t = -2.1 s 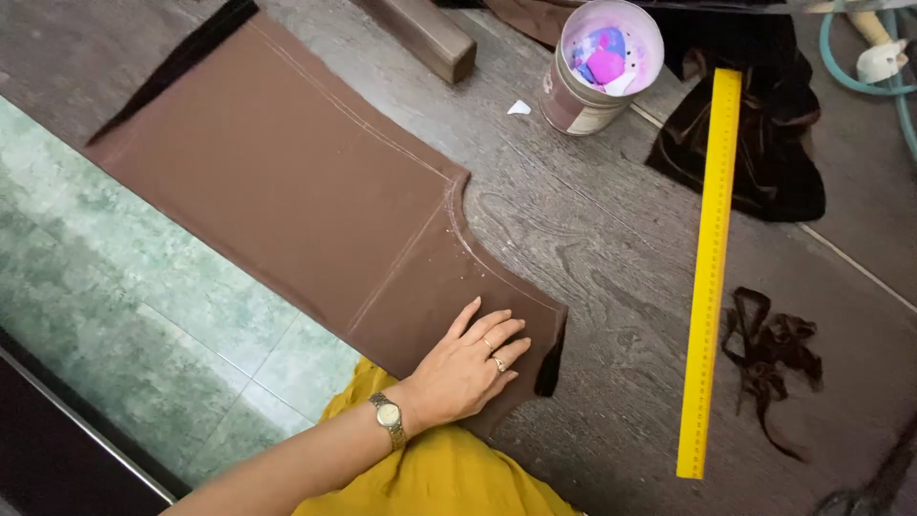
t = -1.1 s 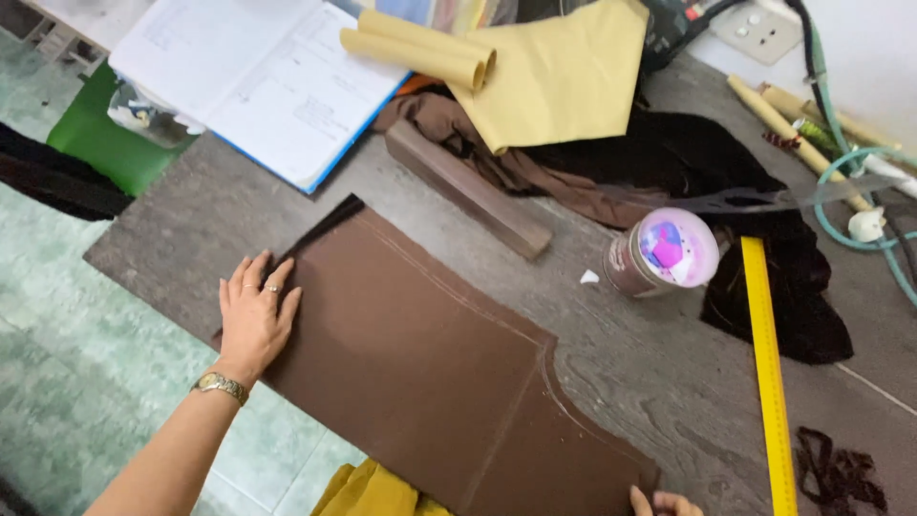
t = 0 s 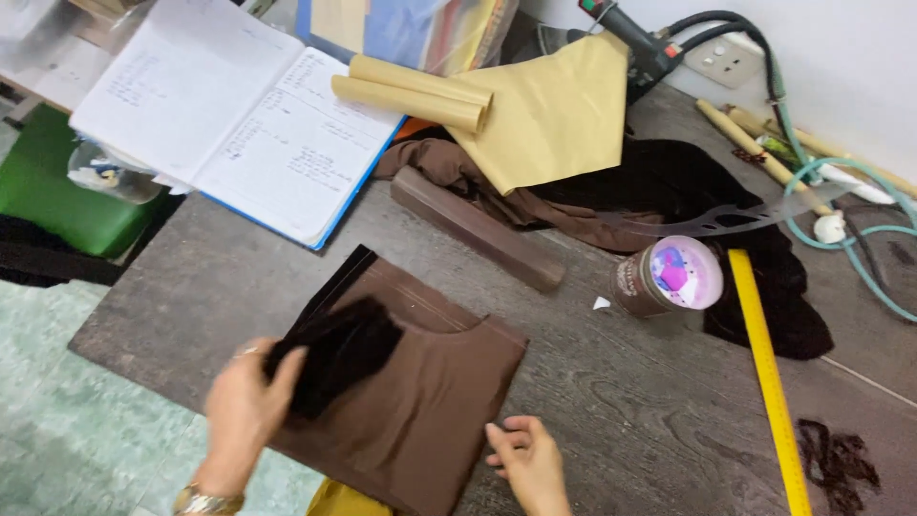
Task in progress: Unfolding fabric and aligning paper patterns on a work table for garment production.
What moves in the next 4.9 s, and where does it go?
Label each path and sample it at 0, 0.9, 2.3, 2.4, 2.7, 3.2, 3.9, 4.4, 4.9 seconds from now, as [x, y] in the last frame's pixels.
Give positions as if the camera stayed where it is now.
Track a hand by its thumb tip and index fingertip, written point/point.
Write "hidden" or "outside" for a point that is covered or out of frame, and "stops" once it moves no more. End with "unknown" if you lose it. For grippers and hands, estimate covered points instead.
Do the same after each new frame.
cut brown fabric panel with chalk lines: [408, 387] [505, 378] outside stops
round tin of tailor's chalk: [671, 277] [671, 277] [671, 264] [683, 272] [841, 301] [892, 293] [900, 298] stops
translucent French curve ruler: [724, 219] [724, 219] [724, 219] [724, 219] [724, 219] [724, 219] [748, 230] outside outside
left hand: [302, 352]/[282, 345] [442, 414]/[445, 385] [459, 350]/[441, 363] [450, 352]/[438, 363] [446, 350]/[438, 368] [449, 349]/[440, 368] [467, 354]/[455, 373] [444, 352]/[433, 372] [469, 354]/[455, 370]
right hand: [491, 429]/[502, 428] [505, 411]/[500, 391] [654, 294]/[712, 228] [676, 299]/[725, 238] [835, 309]/[901, 268] [876, 279]/outside [771, 252]/[764, 197] outside [663, 302]/[664, 289]

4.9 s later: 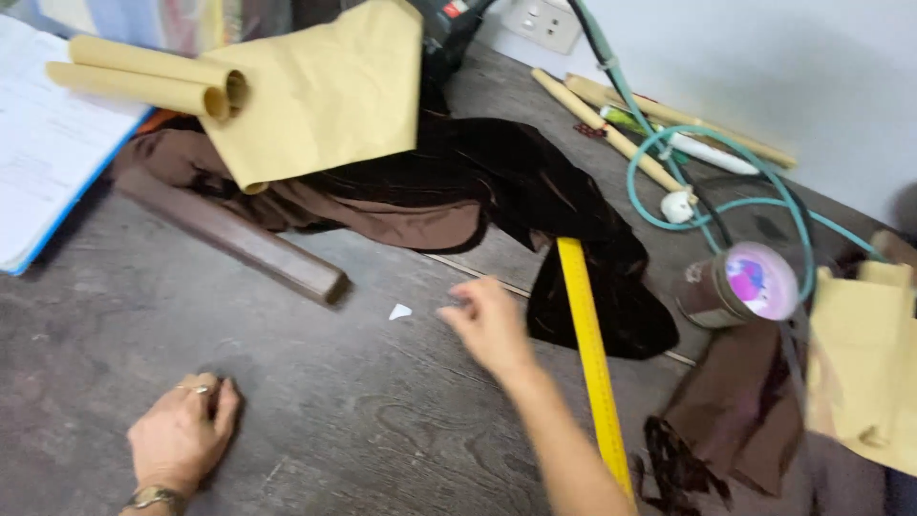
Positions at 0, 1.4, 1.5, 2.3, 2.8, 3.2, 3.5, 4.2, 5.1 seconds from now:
long yellow ruler: [598, 380] [597, 380] [593, 374] [681, 442] [754, 498] stops
flat creased tan paper pattern: [322, 97] [322, 97] [322, 97] [322, 97] [322, 97] [322, 97] [322, 97] [344, 201] [313, 313]
left hand: [229, 387]/[212, 408] [224, 384]/[211, 406] [224, 387]/[205, 410] [230, 387]/[211, 405] [229, 388]/[212, 408] [233, 383]/[213, 401] [267, 231]/[265, 186] [207, 252]/[282, 228] [173, 342]/[199, 325]
right hand: [450, 311]/[458, 295] [570, 348]/[596, 323] [574, 361]/[596, 326] unknown

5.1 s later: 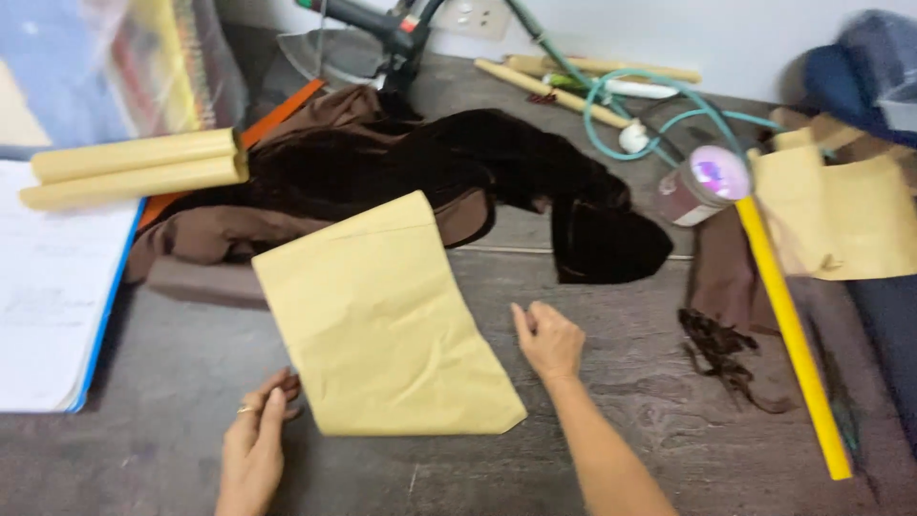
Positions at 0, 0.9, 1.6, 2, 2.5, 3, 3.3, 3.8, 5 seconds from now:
flat creased tan paper pattern: [384, 322] [379, 320] [368, 323] [354, 334] [360, 338] [345, 321] stops
rolled tan paper pattern: [136, 169] [136, 169] [136, 169] [136, 169] [136, 169] [140, 166] [131, 190] [292, 432] [292, 469]
left hand: [276, 394]/[286, 373] [332, 427]/[329, 425] [317, 417]/[315, 429] [289, 410]/[291, 420] [284, 387]/[283, 411] [158, 194]/[155, 166] [170, 214]/[153, 191] [288, 478]/[311, 439] outside/[104, 443]
right hand: [516, 308]/[535, 330] [515, 304]/[533, 329] [516, 305]/[536, 332] [517, 306]/[539, 334] [519, 306]/[540, 332] [511, 305]/[531, 334] [513, 294]/[501, 314] [301, 442]/[311, 422] [431, 440]/[441, 412]

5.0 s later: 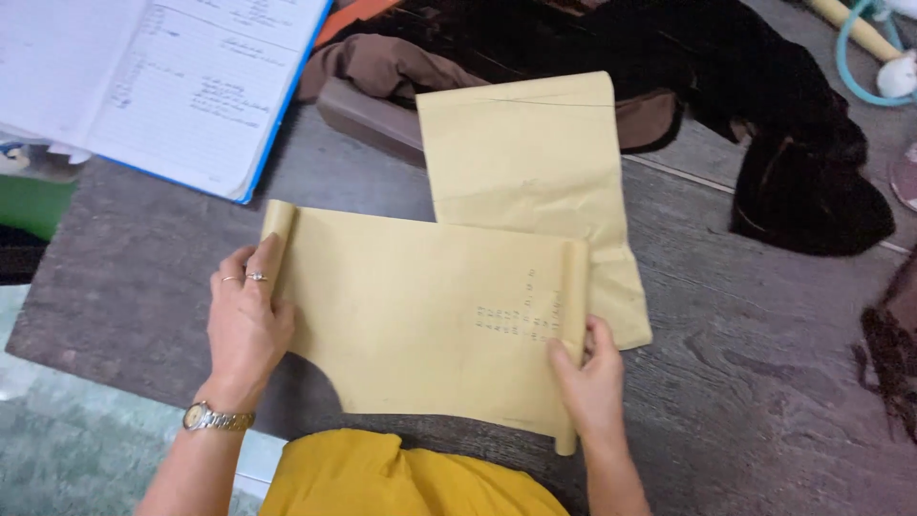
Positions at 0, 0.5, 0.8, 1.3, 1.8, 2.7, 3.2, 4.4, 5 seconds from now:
flat creased tan paper pattern: [530, 186] [530, 186] [527, 190] [507, 214] [517, 206] [535, 226] [533, 230] [610, 243] [539, 227]
rolled tan paper pattern: [426, 318] [379, 300] [325, 264] [370, 276] [385, 274] [367, 263] [232, 28] [233, 57] [233, 57]
long brown wooden block: [375, 123] [375, 123] [375, 123] [375, 123] [375, 123] [375, 123] [375, 123] [435, 174] [131, 63]
left hand: [272, 309]/[274, 239] [189, 274]/[199, 197] [186, 232]/[184, 167] [408, 294]/[397, 251] [485, 295]/[487, 262] [384, 310]/[362, 219] [262, 71]/outside [423, 199]/[435, 150] [179, 83]/[118, 74]
right hand: [554, 342]/[569, 320] [598, 344]/[620, 313] [623, 324]/[637, 312] [581, 327]/[597, 317] [633, 293]/[623, 292] [638, 317]/[644, 318] [627, 328]/[628, 318] [712, 333]/[727, 323] [709, 321]/[697, 320]

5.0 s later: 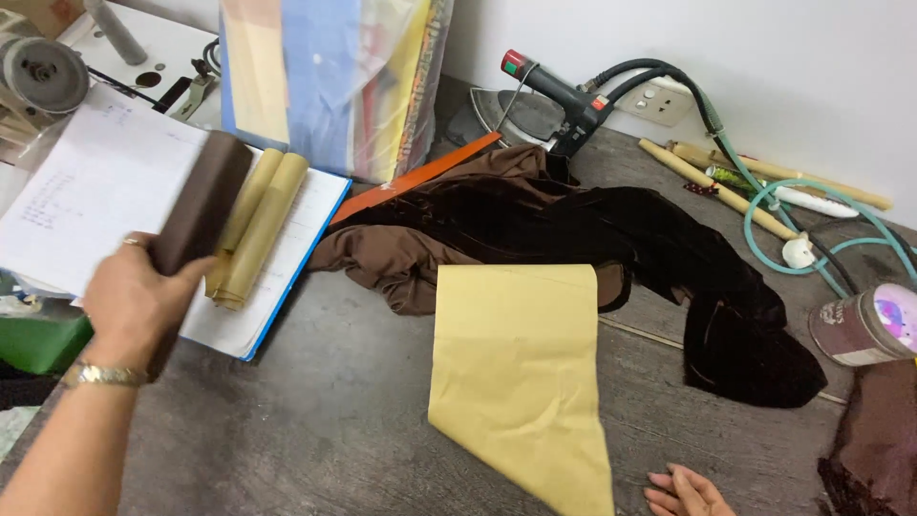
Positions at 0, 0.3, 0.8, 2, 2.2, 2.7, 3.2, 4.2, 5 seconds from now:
flat creased tan paper pattern: [519, 380] [519, 380] [479, 373] [272, 216] stops
long brown wooden block: [179, 251] [177, 255] [169, 312] stops
large dark brown velvet fabric: [566, 232] [566, 232] [566, 232] [561, 240] [561, 241] [542, 310] [530, 340] [525, 361] [525, 361]
left hand: [214, 262]/[162, 253] [202, 264]/[153, 260] [385, 288]/[368, 259] [193, 270]/[206, 255] [261, 254]/[247, 232] [458, 416]/[488, 410] [353, 477]/[401, 434] [491, 435]/[507, 394] [478, 415]/[474, 367]
right hand: [677, 472]/[668, 469] [652, 441]/[642, 440] [558, 368]/[566, 358] [579, 299]/[588, 278] [594, 291]/[593, 294] [529, 461]/[531, 444] outside outside/[535, 460] [563, 505]/[560, 459]

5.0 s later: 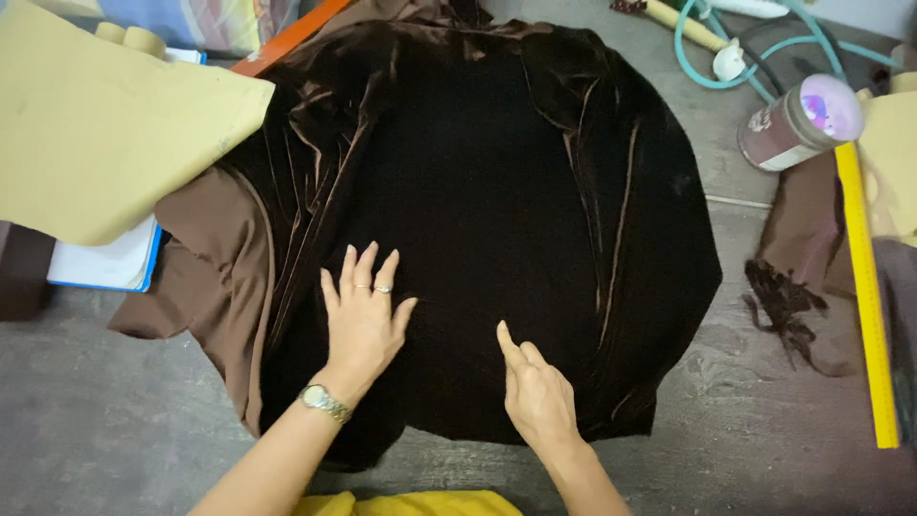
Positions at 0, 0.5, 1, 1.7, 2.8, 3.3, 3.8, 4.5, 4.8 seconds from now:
flat creased tan paper pattern: [107, 126] [107, 126] [107, 126] [107, 126] [105, 117] [134, 112] stops
large dark brown velvet fabric: [451, 236] [457, 243] [454, 255] [457, 247] [457, 247] [457, 247] [473, 208] [462, 255] [455, 247]
left hand: [411, 301]/[395, 254] [350, 244]/[353, 213] [318, 278]/[342, 253] [146, 240]/[80, 234] [163, 213]/[134, 203] [257, 198]/[254, 178] [386, 133]/[375, 83] [267, 243]/[281, 218] outside
right hand: [511, 364]/[504, 324] [644, 284]/[677, 265] [697, 308]/[697, 308] [602, 269]/[605, 264] [604, 268]/[602, 269] [623, 177]/[625, 182] [613, 107]/[646, 80] [708, 284]/[712, 275] [675, 305]/[687, 298]

